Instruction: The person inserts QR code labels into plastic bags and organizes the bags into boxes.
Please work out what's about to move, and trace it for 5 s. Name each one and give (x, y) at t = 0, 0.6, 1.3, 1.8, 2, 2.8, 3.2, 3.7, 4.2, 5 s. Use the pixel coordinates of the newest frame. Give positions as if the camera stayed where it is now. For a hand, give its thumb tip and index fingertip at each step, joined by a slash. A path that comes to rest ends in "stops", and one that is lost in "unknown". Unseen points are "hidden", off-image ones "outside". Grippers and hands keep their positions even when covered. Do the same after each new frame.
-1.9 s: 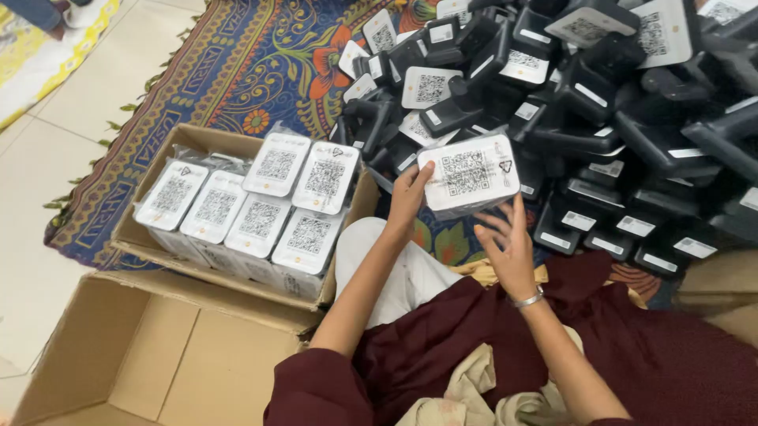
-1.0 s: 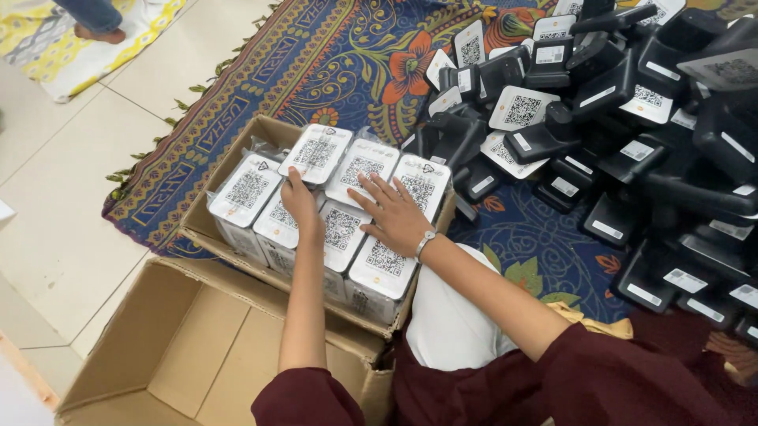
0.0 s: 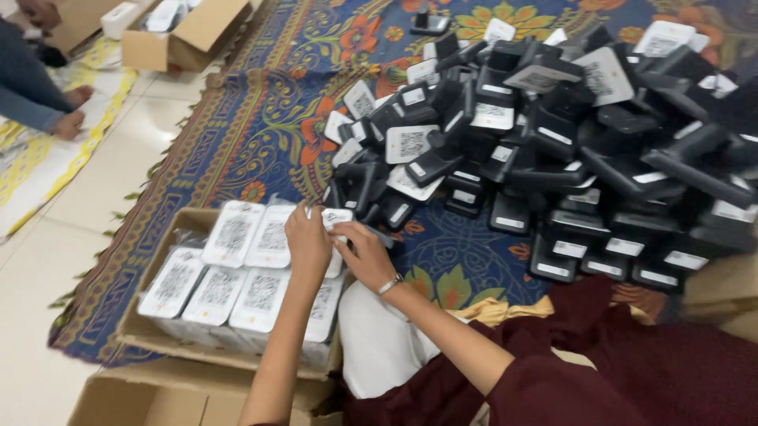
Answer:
clear plastic bag: hidden hidden hidden outside outside (631, 264) (547, 270) (523, 254) (488, 236) (520, 258)
left hand: (319, 225)/(318, 208) (665, 275)/(696, 257) outside outside outside (609, 252)/(621, 245) (532, 252)/(541, 238) (487, 215)/(493, 201) (463, 196)/(464, 193) (466, 207)/(467, 217)
right hand: (335, 243)/(332, 233) (697, 282)/(699, 274) (755, 287)/outside (754, 292)/(757, 292) (744, 289)/(754, 292) (679, 280)/(667, 266) (587, 284)/(573, 266) (571, 286)/(560, 282) (560, 272)/(553, 260) (570, 278)/(566, 270)

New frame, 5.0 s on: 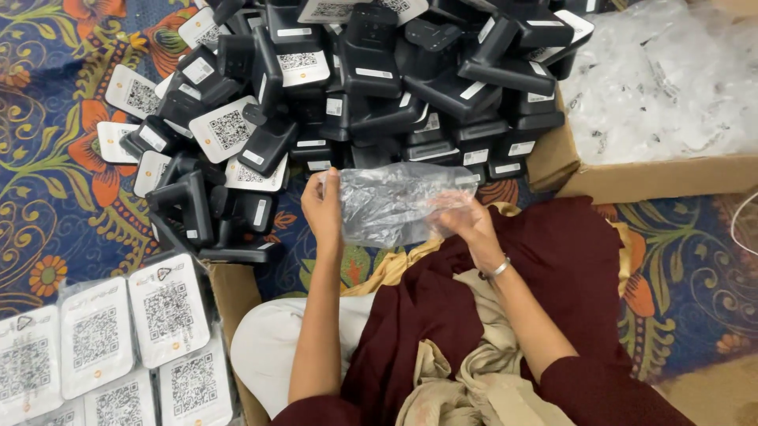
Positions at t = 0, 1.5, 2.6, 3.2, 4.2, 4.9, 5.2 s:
black stand with white QR code face: (332, 9) (332, 9) (332, 9) (332, 9) (363, 50) (462, 167) (490, 162)
clear plastic bag: (403, 204) (424, 186) (390, 182) (355, 157) (366, 169) (423, 209) (441, 216)
left hand: (332, 170)/(337, 179) (347, 168)/(350, 173) (455, 215)/(438, 187) (324, 161)/(325, 159) (344, 163)/(341, 162) (403, 184)/(408, 153) (421, 195)/(425, 155)
right hand: (451, 207)/(446, 199) (491, 187)/(478, 162) (480, 182)/(439, 161) (426, 125)/(404, 136) (382, 79)/(393, 58) (514, 163)/(486, 170) (544, 157)/(514, 158)

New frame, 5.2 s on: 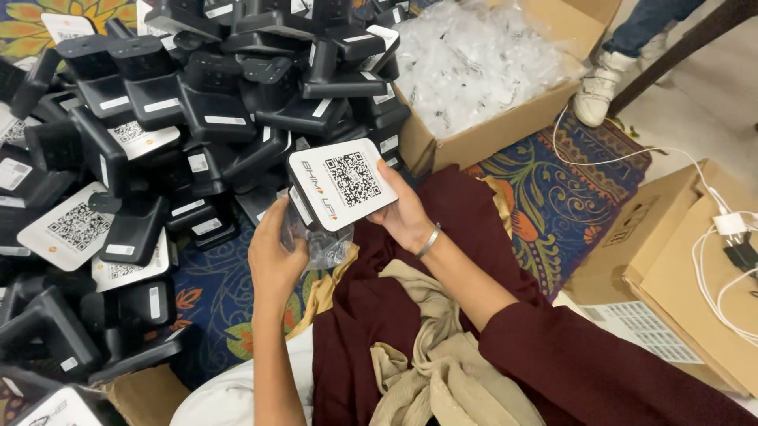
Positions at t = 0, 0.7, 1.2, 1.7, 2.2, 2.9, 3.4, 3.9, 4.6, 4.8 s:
black stand with white QR code face: (342, 182) (341, 192) (339, 195) (337, 194) (338, 192) (332, 201) (319, 210) (311, 215) (232, 253) (235, 259)
clear plastic bag: (322, 246) (322, 247) (315, 247) (315, 243) (315, 238) (306, 246) (283, 244) (286, 231) (242, 256) (247, 258)
left hand: (296, 234)/(283, 196) (304, 235)/(289, 190) (300, 235)/(283, 189) (295, 239)/(283, 188) (295, 234)/(281, 188) (290, 227)/(278, 189) (266, 245)/(253, 199) (268, 254)/(256, 205) (288, 257)/(267, 204) (284, 261)/(258, 208)
right hand: (384, 162)/(363, 172) (382, 168)/(358, 175) (381, 171)/(359, 180) (379, 172)/(360, 183) (381, 173)/(361, 181) (375, 181)/(357, 197) (358, 190)/(343, 205) (353, 202)/(340, 200) (283, 235)/(274, 237) (274, 231)/(273, 235)

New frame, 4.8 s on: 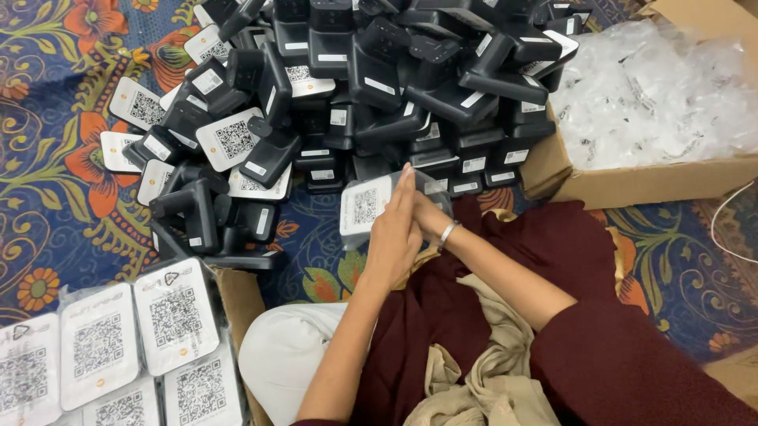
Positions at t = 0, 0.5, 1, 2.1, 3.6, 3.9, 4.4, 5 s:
black stand with white QR code face: (368, 207) (387, 229) (376, 228) (387, 235) (415, 238) stops
clear plastic bag: (371, 211) (386, 224) (379, 213) (386, 223) (412, 232) stops
left hand: (410, 226)/(409, 170) (387, 215)/(380, 173) (357, 206)/(363, 193) (373, 202)/(375, 198) (418, 233)/(401, 206) (418, 230)/(403, 211) (422, 228)/(403, 211) (425, 223)/(408, 213)
right hand: (395, 196)/(392, 200) (392, 223)/(378, 216) (425, 221)/(412, 213) (395, 215)/(392, 208) (402, 211)/(412, 206) (405, 211)/(414, 206) (432, 220)/(425, 214) (428, 216)/(423, 213)

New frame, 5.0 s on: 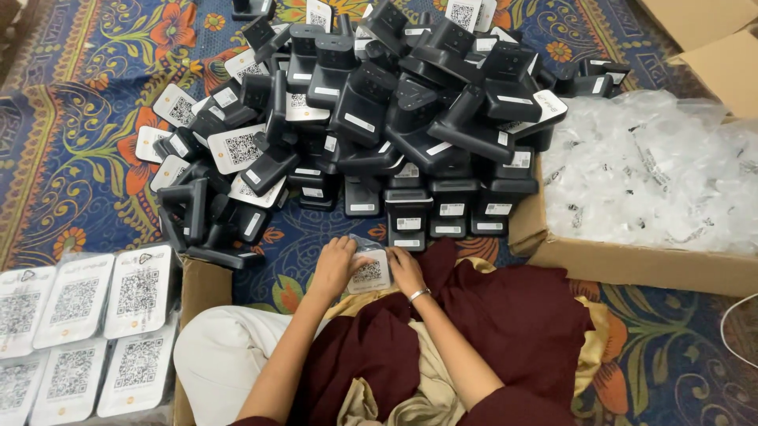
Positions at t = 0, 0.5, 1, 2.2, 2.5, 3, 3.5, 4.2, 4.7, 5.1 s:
black stand with white QR code face: (368, 270) (376, 264) (357, 231) (352, 208) (352, 206) (348, 208) (348, 210) (340, 213) (293, 215) (211, 214)
clear plastic bag: (368, 266) (376, 264) (359, 232) (354, 207) (354, 205) (350, 208) (349, 210) (341, 213) (294, 215) (213, 214)
left hand: (370, 260)/(356, 247) (368, 253)/(350, 250) (322, 229)/(332, 244) (325, 227)/(323, 220) (322, 226)/(317, 216) (317, 227)/(301, 214) (316, 229)/(302, 217) (309, 232)/(300, 219) (275, 234)/(278, 225) (221, 235)/(228, 223)
right hand: (389, 252)/(388, 248) (387, 246)/(388, 247) (399, 236)/(388, 239) (402, 248)/(395, 208) (403, 248)/(395, 206) (403, 250)/(392, 207) (403, 251)/(392, 206) (396, 256)/(386, 211) (349, 268)/(352, 209) (262, 276)/(280, 207)

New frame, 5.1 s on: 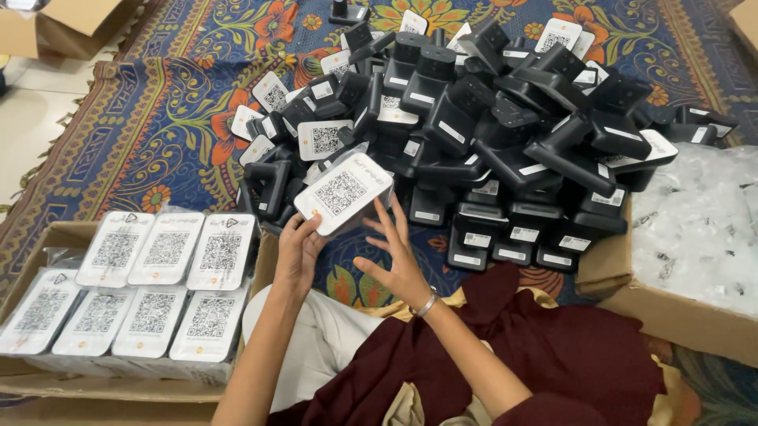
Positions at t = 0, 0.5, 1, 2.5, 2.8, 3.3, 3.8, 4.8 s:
black stand with white QR code face: (342, 193) (246, 193) (94, 212) (36, 221) hidden hidden hidden hidden
clear plastic bag: (343, 193) (248, 192) (98, 211) (36, 221) hidden hidden hidden hidden
crumpled clear plastic bag: hidden hidden hidden hidden hidden (640, 228) (625, 224) (525, 220)
left hand: (314, 216)/(318, 207) (247, 219)/(249, 207) (116, 241)/(111, 238) (268, 190)/(243, 167) (447, 219)/(441, 191) (548, 256)/(553, 237) (560, 245)/(556, 230) (489, 213)/(494, 221)
right hand: (354, 261)/(378, 200) (275, 265)/(294, 201) (160, 295)/(135, 233) (269, 214)/(269, 191) (468, 239)/(475, 224) (599, 232)/(621, 224) (600, 234)/(615, 222) (545, 235)/(573, 218)

